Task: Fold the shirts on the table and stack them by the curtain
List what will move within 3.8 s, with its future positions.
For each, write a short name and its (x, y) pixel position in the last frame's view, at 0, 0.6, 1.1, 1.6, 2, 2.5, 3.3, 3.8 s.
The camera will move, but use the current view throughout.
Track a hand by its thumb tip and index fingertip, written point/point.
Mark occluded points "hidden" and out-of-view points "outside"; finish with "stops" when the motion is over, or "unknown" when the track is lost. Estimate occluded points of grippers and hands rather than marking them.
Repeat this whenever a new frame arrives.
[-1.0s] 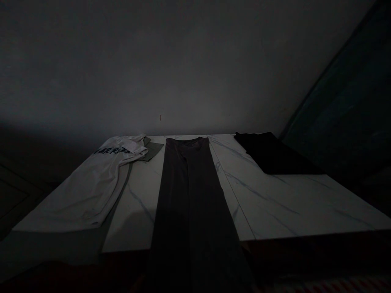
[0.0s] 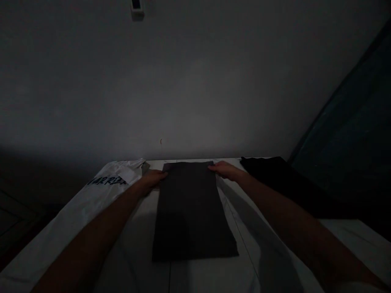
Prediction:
left hand: (172, 174)/(168, 178) (171, 178)/(169, 180) (166, 169)/(160, 160) (174, 174)/(166, 169) (166, 175)/(161, 168) (207, 179)/(215, 181) (213, 175)/(213, 174) (207, 208)/(207, 193)
right hand: (205, 167)/(213, 172) (206, 172)/(209, 175) (215, 156)/(216, 151) (206, 171)/(207, 166) (212, 170)/(211, 169) (218, 221)/(218, 212) (226, 231)/(224, 229) (200, 194)/(199, 182)

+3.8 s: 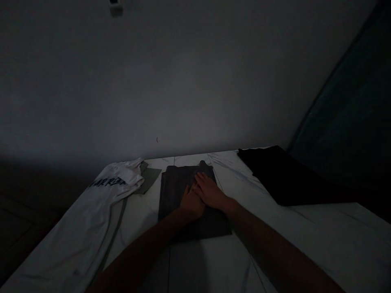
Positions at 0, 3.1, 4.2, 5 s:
dark grey shirt: (186, 199) (200, 178) (284, 170) (300, 167)
left hand: (204, 202)/(205, 187) (191, 155)/(189, 152) (245, 154)/(237, 146) (303, 207)/(300, 192)
right hand: (196, 188)/(196, 177) (222, 155)/(224, 149) (285, 152)/(288, 150) (319, 174)/(317, 170)

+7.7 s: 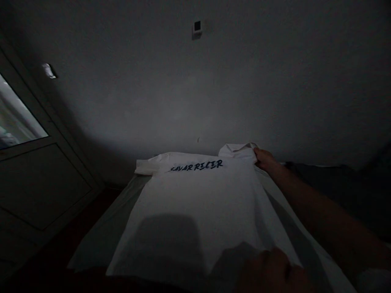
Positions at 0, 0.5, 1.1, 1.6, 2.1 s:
white printed T-shirt: hidden (229, 229) (230, 210) (232, 202) (228, 199)

